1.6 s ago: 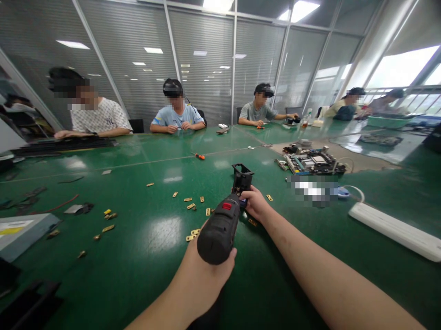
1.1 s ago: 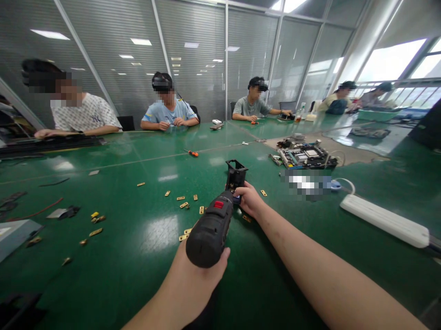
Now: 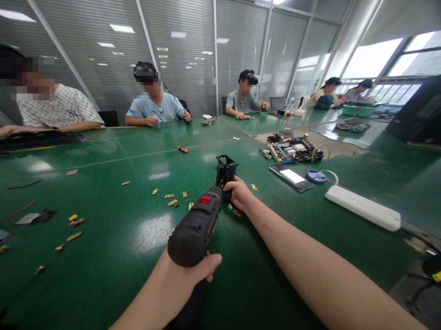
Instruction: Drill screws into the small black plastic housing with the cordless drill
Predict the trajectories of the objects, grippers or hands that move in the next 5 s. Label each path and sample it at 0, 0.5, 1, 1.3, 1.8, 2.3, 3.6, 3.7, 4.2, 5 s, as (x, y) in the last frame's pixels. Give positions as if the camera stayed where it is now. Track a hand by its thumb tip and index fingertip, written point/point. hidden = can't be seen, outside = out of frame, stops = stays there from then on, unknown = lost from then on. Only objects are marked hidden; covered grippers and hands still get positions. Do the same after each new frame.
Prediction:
left hand: (220, 256)/(214, 257) (217, 249)/(209, 266) (216, 246)/(210, 264) (216, 248)/(211, 263) (218, 250)/(214, 250) (218, 249)/(212, 261) (218, 246)/(209, 267) (217, 245)/(210, 265) (218, 245)/(209, 269) (217, 245)/(209, 264)

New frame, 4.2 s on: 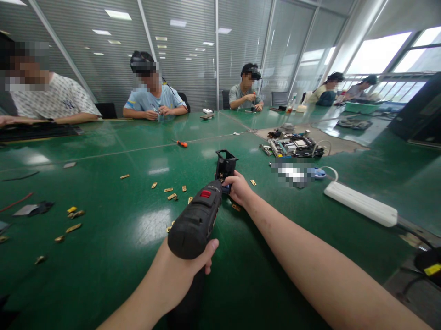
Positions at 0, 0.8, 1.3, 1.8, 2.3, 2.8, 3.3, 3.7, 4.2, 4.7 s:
left hand: (217, 238)/(208, 261) (216, 238)/(207, 256) (216, 238)/(209, 250) (215, 239)/(210, 237) (215, 239)/(209, 248) (216, 237)/(209, 257) (217, 238)/(210, 249) (216, 239)/(211, 239) stops

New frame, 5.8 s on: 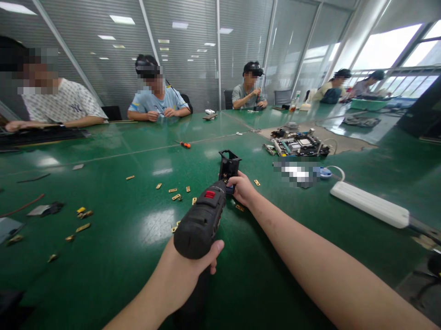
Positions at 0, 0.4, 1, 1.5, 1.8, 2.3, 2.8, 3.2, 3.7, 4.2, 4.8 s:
left hand: (221, 239)/(213, 256) (221, 240)/(213, 255) (220, 239)/(211, 257) (220, 240)/(214, 249) (220, 240)/(213, 250) (220, 240)/(214, 237) (220, 239)/(213, 249) (221, 239)/(213, 262) (219, 239)/(215, 247) (220, 240)/(212, 260) (219, 238)/(216, 246)

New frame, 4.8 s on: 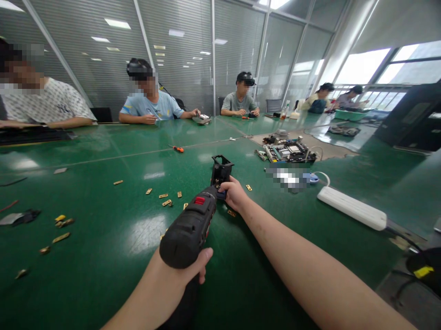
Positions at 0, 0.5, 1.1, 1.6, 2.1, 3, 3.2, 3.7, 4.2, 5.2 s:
left hand: (210, 246)/(207, 254) (209, 247)/(205, 244) stops
right hand: (221, 189)/(220, 180) (221, 189)/(220, 180) (221, 189)/(221, 180) (221, 189)/(221, 181) (221, 189)/(221, 180) (218, 186)/(221, 180) (219, 185)/(221, 179) (215, 183)/(220, 179) (212, 183)/(219, 178) (216, 186)/(220, 179)

